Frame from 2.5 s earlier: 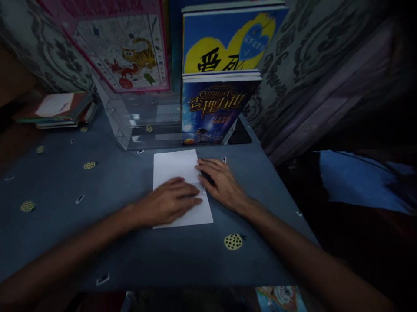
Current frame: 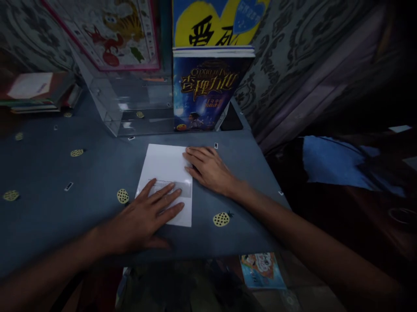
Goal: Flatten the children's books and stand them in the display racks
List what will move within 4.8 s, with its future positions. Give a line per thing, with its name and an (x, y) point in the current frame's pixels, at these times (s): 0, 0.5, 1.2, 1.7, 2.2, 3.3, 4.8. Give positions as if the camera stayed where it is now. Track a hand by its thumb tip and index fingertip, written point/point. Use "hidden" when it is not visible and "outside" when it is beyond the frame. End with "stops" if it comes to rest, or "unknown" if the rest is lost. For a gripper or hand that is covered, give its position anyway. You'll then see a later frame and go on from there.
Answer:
white booklet with gray lines: (166, 180) (159, 221) (150, 171) (159, 180) (157, 180) (159, 176) (157, 179)
left hand: (169, 244)/(184, 205) (151, 271)/(176, 255) (150, 123)/(147, 124) (147, 154)/(148, 152) (144, 167)/(148, 160) (170, 190)/(186, 185) (178, 199)/(173, 192)
right hand: (186, 167)/(181, 156) (193, 234)/(181, 196) (179, 194)/(185, 203) (174, 194)/(186, 199) (142, 163)/(132, 158) (175, 164)/(171, 147) (184, 149)/(178, 146)

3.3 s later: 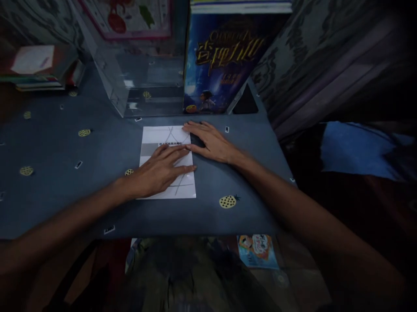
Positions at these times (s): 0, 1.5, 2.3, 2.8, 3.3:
white booklet with gray lines: (167, 159) (166, 161) (167, 164) (166, 168) (149, 133)
left hand: (178, 171)/(195, 168) (186, 181)/(182, 174) (159, 156)/(153, 148) (158, 143)/(160, 140) (114, 99)/(137, 100)
right hand: (184, 146)/(180, 129) (194, 131)/(187, 128) (194, 144)/(194, 138) (187, 155)/(184, 146) (175, 125)/(178, 139)

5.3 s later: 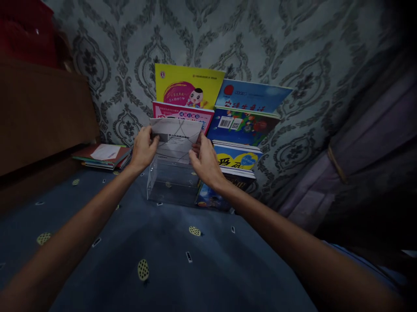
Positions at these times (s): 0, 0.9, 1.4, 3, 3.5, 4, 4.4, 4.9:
white booklet with gray lines: (175, 144) (178, 135) stops
left hand: (157, 137)/(157, 135) (159, 133)/(159, 134) (161, 132)/(160, 134) (158, 131)/(162, 133) (157, 131)/(158, 134) (157, 124)/(159, 132) stops
right hand: (189, 150)/(194, 130) (191, 151)/(198, 129) (188, 159)/(192, 139) unknown

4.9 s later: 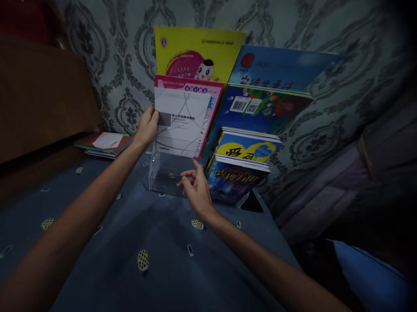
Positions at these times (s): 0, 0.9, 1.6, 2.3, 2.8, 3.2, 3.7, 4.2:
left hand: (159, 108)/(161, 116) (159, 115)/(163, 116) (157, 116)/(160, 115) (159, 118)/(161, 115) (157, 122)/(157, 112) (160, 123)/(156, 117) stops
right hand: (183, 177)/(190, 158) (185, 165)/(193, 148) (185, 165)/(192, 150) (190, 145)/(204, 129) (189, 148)/(202, 133) stops

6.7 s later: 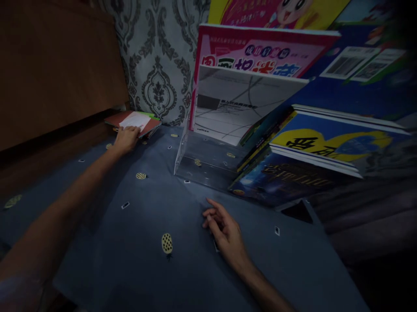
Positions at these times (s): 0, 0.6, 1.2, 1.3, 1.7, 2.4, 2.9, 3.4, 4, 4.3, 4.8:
red-brown book with pale text panel: (134, 121) (133, 150) (134, 173) (134, 173) (133, 193) (231, 284) (244, 288) (242, 287) (245, 291) (240, 286) (246, 284)
left hand: (138, 136)/(142, 132) (127, 173)/(136, 165) (129, 159)/(126, 151) (130, 158)/(127, 151) (135, 175)/(134, 163) (226, 241)/(224, 215) (192, 205)/(188, 187) (221, 228)/(219, 228) (221, 230)/(220, 225) (217, 217)/(220, 208) outside
right hand: (207, 214)/(204, 200) (206, 216)/(200, 204) (205, 217)/(198, 207) (206, 216)/(198, 207) (213, 218)/(204, 210) (254, 224)/(244, 212) (261, 230)/(249, 217) (231, 242)/(217, 218) (263, 247)/(249, 224) (265, 244)/(251, 224) (266, 242)/(252, 225)

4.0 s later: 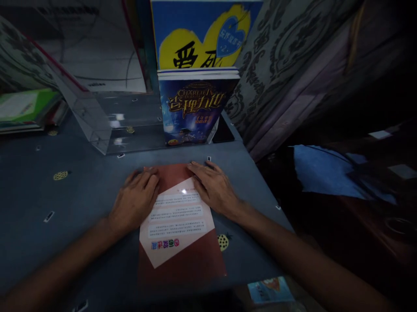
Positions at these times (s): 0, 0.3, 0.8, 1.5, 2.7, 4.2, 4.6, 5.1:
red-brown book with pale text panel: (177, 220) (175, 217) (179, 213) (164, 197) (159, 190) (155, 194) (155, 196) (155, 202)
left hand: (157, 184)/(161, 180) (153, 175)/(159, 166) (175, 278)/(191, 231) (144, 203)/(156, 190) (191, 195)/(187, 195) (161, 221)/(162, 202) (176, 246)/(179, 231) (175, 244)/(179, 234)
right hand: (195, 178)/(182, 166) (196, 175)/(184, 165) (196, 173)/(185, 166) (203, 167)/(194, 163) (215, 172)/(204, 170) (180, 167)/(171, 163) (180, 176)/(170, 170) (187, 220)/(174, 218)

